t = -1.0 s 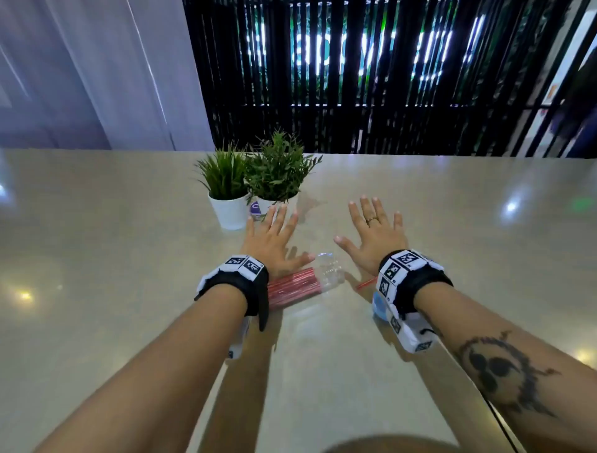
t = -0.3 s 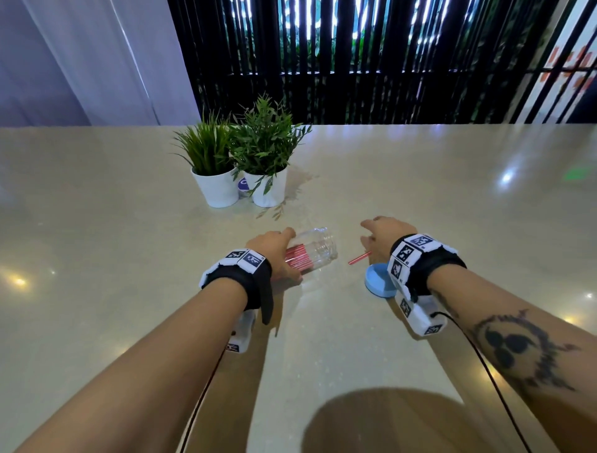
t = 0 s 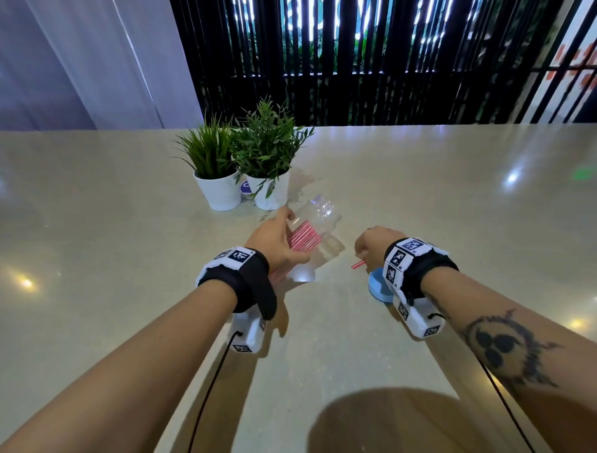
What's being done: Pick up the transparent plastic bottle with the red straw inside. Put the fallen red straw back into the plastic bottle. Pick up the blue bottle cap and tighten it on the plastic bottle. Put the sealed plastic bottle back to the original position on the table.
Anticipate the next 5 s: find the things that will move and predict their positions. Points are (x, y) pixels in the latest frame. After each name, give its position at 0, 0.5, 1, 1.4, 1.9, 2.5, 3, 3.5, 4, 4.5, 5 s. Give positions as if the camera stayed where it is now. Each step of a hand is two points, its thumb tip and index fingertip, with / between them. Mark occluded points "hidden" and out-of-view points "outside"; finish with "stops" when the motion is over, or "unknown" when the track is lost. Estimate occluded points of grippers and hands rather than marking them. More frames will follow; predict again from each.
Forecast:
clear plastic bottle with red straws: (302, 239) (310, 238) (314, 235) (313, 235) (308, 231) (305, 232) (305, 240) (311, 241) (315, 238) (326, 224) (313, 162)
single red straw: (360, 263) (357, 261) (379, 188) (341, 138) hidden hidden hidden hidden hidden hidden hidden
blue bottle cap: (381, 286) (381, 286) (381, 286) (381, 286) (380, 283) (378, 279) (382, 232) (335, 181) (331, 184) (332, 165) (310, 122)
left hand: (310, 256)/(296, 220) (328, 252)/(300, 215) (338, 239)/(300, 210) (337, 245)/(302, 214) (334, 237)/(297, 207) (328, 246)/(294, 211) (325, 254)/(294, 218) (326, 258)/(301, 219) (333, 250)/(306, 213) (354, 225)/(311, 196) (337, 170)/(299, 155)
right hand: (369, 258)/(365, 257) (368, 270)/(367, 260) (384, 168)/(378, 168) (351, 117)/(357, 106) (311, 158)/(309, 163) (373, 298)/(363, 264) (368, 217)/(380, 218) (339, 177)/(353, 180) (330, 178)/(324, 165) (328, 175)/(351, 132) (335, 187)/(334, 157)

